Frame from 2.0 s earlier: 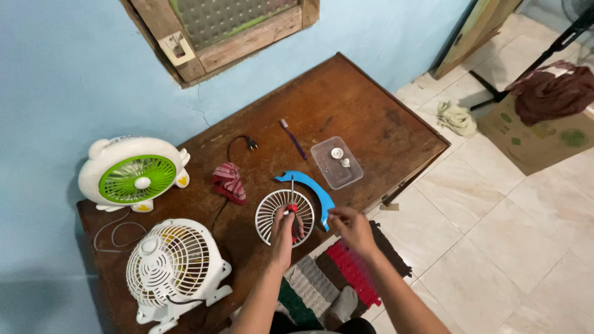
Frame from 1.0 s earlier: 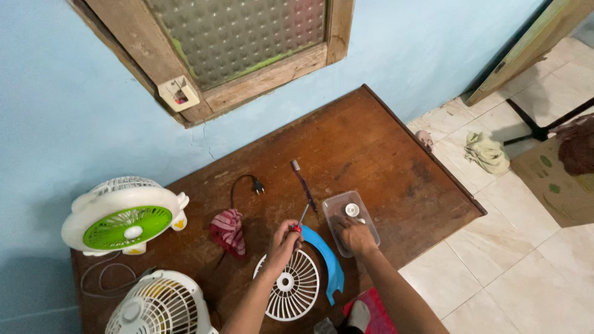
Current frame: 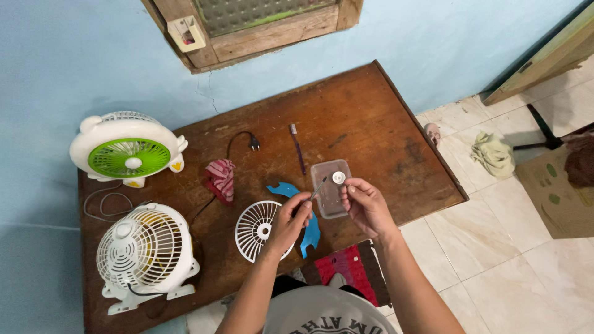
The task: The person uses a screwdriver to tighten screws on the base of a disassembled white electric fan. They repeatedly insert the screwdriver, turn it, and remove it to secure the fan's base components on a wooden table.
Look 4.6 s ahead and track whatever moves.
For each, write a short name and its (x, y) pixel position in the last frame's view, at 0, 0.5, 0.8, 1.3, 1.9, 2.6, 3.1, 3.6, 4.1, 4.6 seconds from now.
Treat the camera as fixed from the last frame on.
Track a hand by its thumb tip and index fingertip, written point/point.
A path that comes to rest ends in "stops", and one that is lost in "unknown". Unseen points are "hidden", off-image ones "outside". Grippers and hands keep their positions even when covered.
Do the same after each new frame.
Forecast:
red and black screwdriver: (302, 204) (330, 214) (330, 215) (325, 218) (319, 220) (261, 230) (219, 239) (199, 267) (175, 281) (142, 287)
small metal screw: hidden (360, 198) (358, 199) (355, 197) (348, 199) (245, 223) (183, 238) (166, 279) hidden hidden
left hand: (309, 204)/(316, 198) (331, 218)/(330, 210) (331, 219)/(332, 210) (328, 219)/(330, 209) (323, 219)/(325, 210) (261, 234)/(262, 228) (194, 273)/(189, 259) (137, 290)/(142, 284) (143, 287)/(149, 280) (134, 289)/(140, 279)
right hand: (352, 188)/(349, 184) (373, 192)/(365, 194) (369, 195)/(361, 196) (367, 192)/(359, 192) (354, 199)/(349, 196) (277, 244)/(268, 233) (241, 238)/(235, 231) (207, 259)/(210, 256) (173, 277)/(181, 267) (139, 296)/(136, 273)

